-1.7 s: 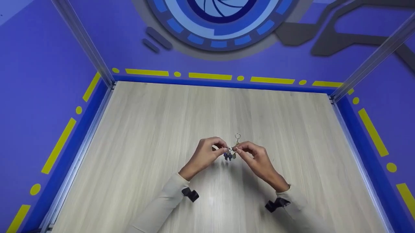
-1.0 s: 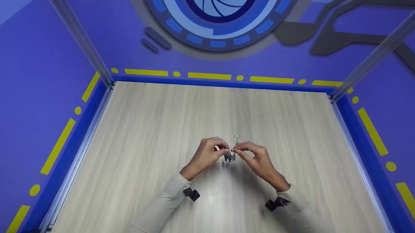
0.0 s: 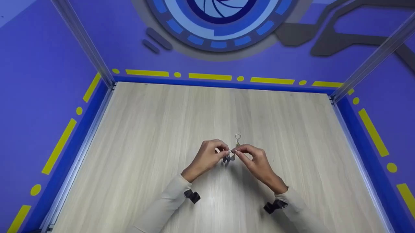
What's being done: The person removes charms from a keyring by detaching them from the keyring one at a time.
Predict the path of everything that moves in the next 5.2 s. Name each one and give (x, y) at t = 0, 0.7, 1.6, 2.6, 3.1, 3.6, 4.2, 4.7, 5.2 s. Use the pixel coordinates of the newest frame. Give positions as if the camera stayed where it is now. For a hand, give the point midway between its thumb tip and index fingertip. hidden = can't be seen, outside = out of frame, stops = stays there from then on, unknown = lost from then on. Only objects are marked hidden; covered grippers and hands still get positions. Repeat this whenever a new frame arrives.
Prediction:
light blue and yellow charm: (233, 157) (232, 157) (248, 159) (249, 146) (250, 150) stops
left hand: (231, 154) (231, 153) (223, 151) (226, 150) stops
right hand: (237, 154) (239, 154) (254, 157) (250, 138) (242, 146) (231, 152) (235, 151) stops

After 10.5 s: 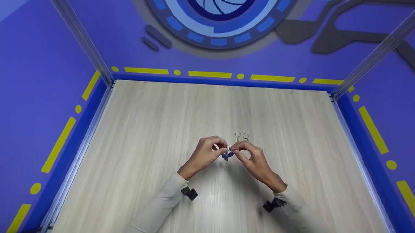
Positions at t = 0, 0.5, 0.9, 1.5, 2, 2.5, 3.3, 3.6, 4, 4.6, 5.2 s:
metal keyring with small key: (228, 150) (229, 150) (228, 149) (228, 150) (228, 149) (229, 151) (228, 149) (228, 151) (226, 151) (218, 149) (215, 149)
blue animal charm: (230, 154) (229, 156) (232, 157) (231, 155) (231, 155) (232, 156) (232, 157) (231, 158) (230, 159) (230, 158) (223, 148)
dark gray animal charm: (224, 156) (225, 157) (226, 157) (224, 157) (226, 156) (226, 157) (227, 156) (227, 157) (225, 156) (219, 156) (213, 156)
left hand: (230, 151) (230, 151) (229, 151) (230, 151) (229, 151) (230, 153) (228, 151) (229, 153) (227, 152) (220, 150) (217, 151)
right hand: (236, 153) (236, 154) (238, 154) (236, 153) (238, 153) (237, 154) (237, 153) (237, 155) (237, 154) (234, 155) (227, 140)

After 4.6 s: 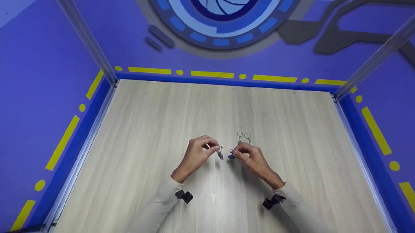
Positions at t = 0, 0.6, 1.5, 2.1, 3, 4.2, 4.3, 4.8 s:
metal keyring with small key: (220, 148) (217, 149) (222, 147) (229, 148) stops
blue animal charm: (231, 157) (225, 147) (226, 144) stops
dark gray animal charm: (220, 155) (215, 155) (220, 152) (229, 156) (230, 155) (234, 153) stops
left hand: (221, 149) (219, 150) (223, 148) (232, 148) stops
right hand: (235, 154) (229, 140) (227, 143) (233, 152) (235, 149) stops

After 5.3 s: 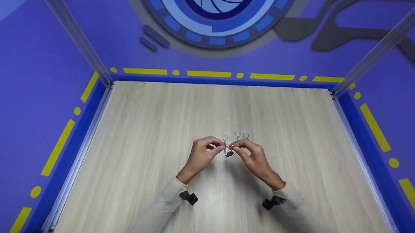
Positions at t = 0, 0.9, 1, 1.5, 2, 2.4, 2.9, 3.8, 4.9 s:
left hand: (226, 148) (231, 153) (231, 154) (231, 153) (232, 153) (232, 154) stops

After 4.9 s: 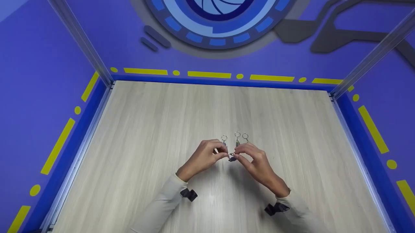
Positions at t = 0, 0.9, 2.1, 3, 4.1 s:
metal keyring with small key: (229, 155) (228, 156) (224, 152) (200, 157) (196, 143)
dark gray animal charm: (232, 159) (233, 160) (234, 158) (234, 164) (214, 151)
left hand: (230, 157) (229, 156) (226, 153) (203, 157) (199, 144)
right hand: (236, 157) (237, 157) (240, 156) (239, 160) (216, 141)

